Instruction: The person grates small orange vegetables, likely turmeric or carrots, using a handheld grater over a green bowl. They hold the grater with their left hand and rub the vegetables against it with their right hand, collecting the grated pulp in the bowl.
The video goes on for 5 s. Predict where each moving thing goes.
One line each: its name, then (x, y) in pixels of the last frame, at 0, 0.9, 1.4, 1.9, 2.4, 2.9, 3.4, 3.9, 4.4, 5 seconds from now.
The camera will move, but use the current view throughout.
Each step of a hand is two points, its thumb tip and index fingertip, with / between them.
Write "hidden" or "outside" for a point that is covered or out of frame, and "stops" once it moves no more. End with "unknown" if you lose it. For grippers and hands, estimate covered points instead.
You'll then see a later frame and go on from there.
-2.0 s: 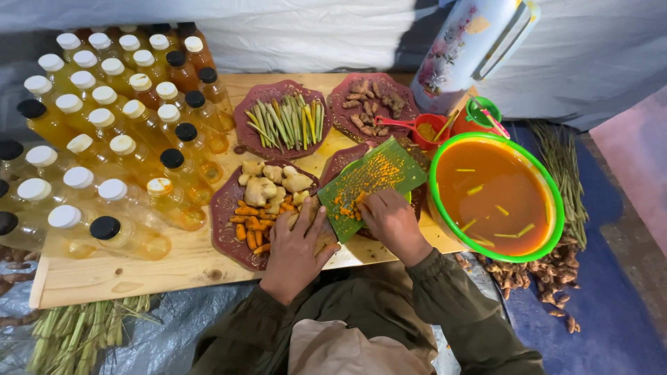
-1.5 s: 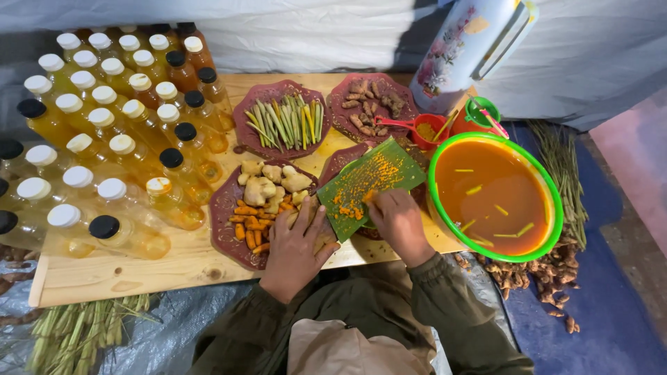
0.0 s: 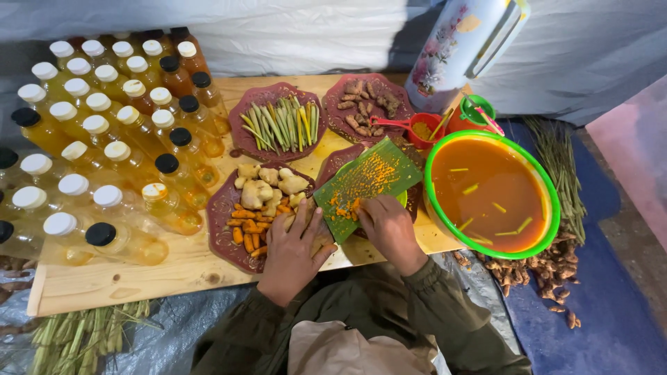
small orange turmeric piece: (356, 205) (391, 172) (377, 178) (362, 190) (362, 185) (388, 177) (387, 182) (373, 190) (358, 204) (372, 190)
right hand: (359, 209)/(362, 205) (390, 177)/(398, 175) (379, 184)/(381, 178) (362, 195)/(366, 188) (363, 192)/(367, 185) (385, 182)/(392, 178) (388, 187)/(393, 183) (371, 194)/(376, 194) (359, 206)/(363, 204) (369, 193)/(375, 189)

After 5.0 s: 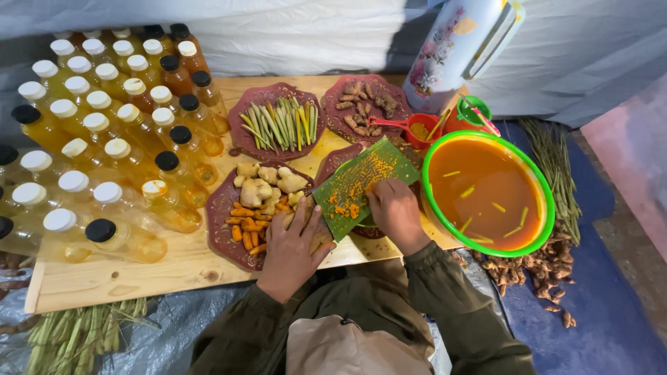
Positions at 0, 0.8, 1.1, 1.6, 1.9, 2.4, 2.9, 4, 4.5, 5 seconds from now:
small orange turmeric piece: (370, 189) (366, 192) (384, 169) (364, 187) (381, 171) (376, 173) (355, 195) (369, 186) (371, 168) (382, 172)
right hand: (368, 191)/(373, 187) (366, 198)/(368, 192) (386, 174)/(389, 169) (364, 193)/(367, 186) (383, 175)/(387, 170) (378, 181)/(379, 173) (354, 200)/(359, 197) (369, 191)/(372, 186) (371, 172)/(373, 166) (382, 176)/(386, 171)

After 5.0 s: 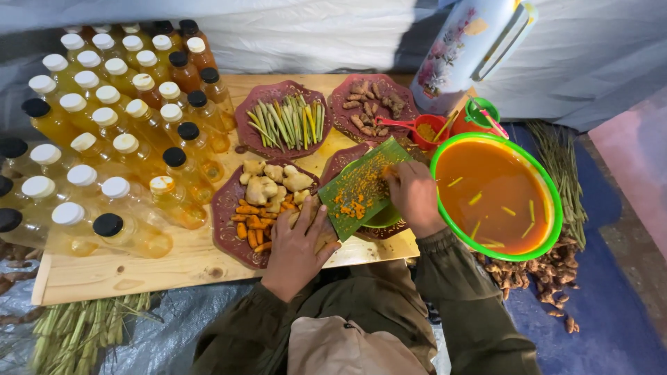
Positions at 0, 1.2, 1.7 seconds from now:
small orange turmeric piece: (388, 172) (395, 166) (373, 182)
right hand: (387, 176)/(391, 172) (395, 173)/(402, 168) (376, 185)/(380, 186)

